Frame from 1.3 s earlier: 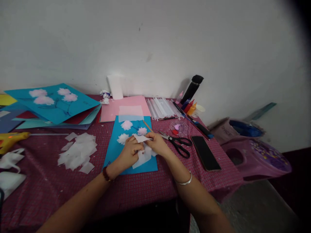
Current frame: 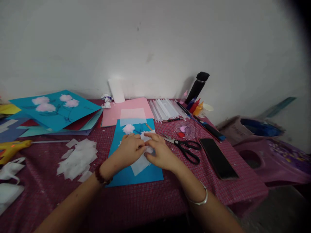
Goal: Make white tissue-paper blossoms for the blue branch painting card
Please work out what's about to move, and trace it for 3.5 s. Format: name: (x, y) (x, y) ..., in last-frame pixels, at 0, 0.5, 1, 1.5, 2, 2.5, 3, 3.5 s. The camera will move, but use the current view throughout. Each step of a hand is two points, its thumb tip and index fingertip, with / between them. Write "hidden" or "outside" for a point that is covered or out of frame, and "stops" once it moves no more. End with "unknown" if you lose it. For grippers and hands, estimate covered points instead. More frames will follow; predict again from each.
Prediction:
layered white tissue paper: (143, 154) (140, 154) (141, 154) (140, 157) (144, 161) (142, 155) stops
left hand: (146, 146)/(143, 152) (129, 163)/(141, 144) (127, 152)/(136, 144) (130, 147)/(133, 153) (137, 156)/(140, 161) (137, 149)/(131, 145) (133, 147)/(133, 150) (135, 151)/(134, 151)
right hand: (146, 153)/(143, 148) (148, 147)/(144, 149) (150, 146)/(146, 148) (148, 144)/(146, 132) (143, 144)/(142, 144) (146, 142)/(146, 144) (144, 146)/(142, 137) (147, 141)/(146, 145)

